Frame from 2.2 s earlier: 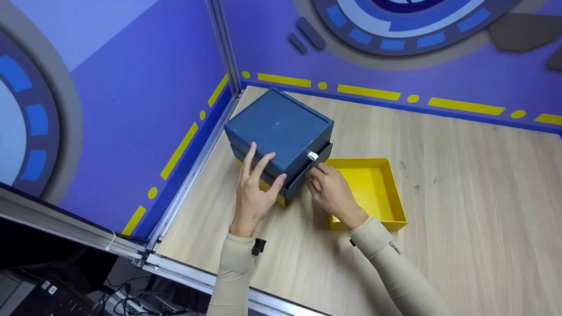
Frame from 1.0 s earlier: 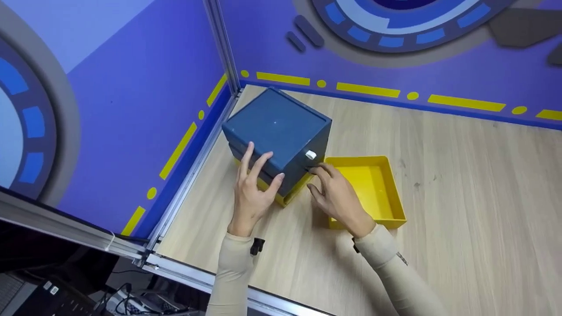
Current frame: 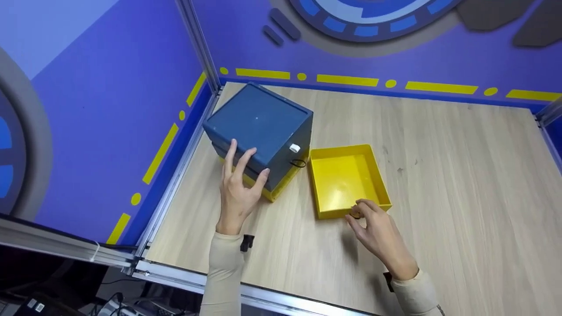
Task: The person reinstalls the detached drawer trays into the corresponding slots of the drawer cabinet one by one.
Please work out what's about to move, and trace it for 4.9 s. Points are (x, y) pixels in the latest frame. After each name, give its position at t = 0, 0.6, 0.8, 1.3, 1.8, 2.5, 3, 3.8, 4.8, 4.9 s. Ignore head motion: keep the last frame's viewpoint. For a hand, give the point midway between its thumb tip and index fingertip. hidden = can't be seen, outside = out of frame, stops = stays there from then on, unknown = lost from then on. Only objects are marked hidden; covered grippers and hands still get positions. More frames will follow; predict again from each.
yellow drawer tray: (347, 181) (348, 182) (348, 182) (351, 182) (352, 183) (344, 188) (336, 193) (317, 197) (312, 193) (312, 193)
right hand: (351, 221) (349, 219) (350, 220) (354, 219) (359, 218) (353, 223) (347, 229) (338, 232) (339, 223) (339, 226)

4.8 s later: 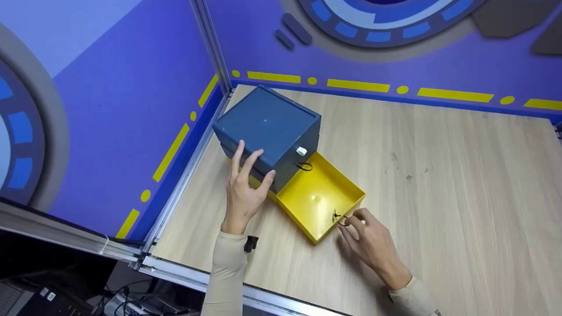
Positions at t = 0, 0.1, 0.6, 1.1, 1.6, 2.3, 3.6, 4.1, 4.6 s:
yellow drawer tray: (317, 197) (317, 196) (315, 194) (310, 189) (305, 186) (298, 182) (292, 182) stops
right hand: (344, 229) (343, 231) (337, 225) (330, 219) (324, 212) (312, 205) (297, 195) stops

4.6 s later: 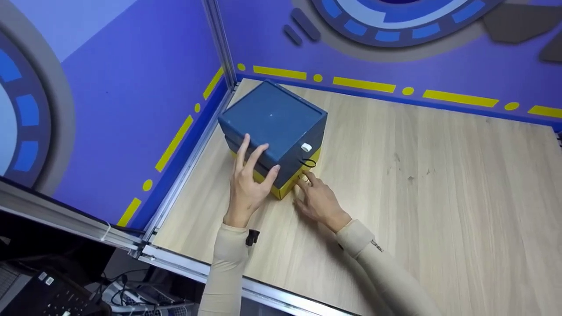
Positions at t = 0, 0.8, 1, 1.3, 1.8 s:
left hand: (277, 160) (265, 158) (268, 156) (276, 154) (275, 153)
right hand: (298, 192) (326, 125) (319, 120) (321, 124) (333, 132)

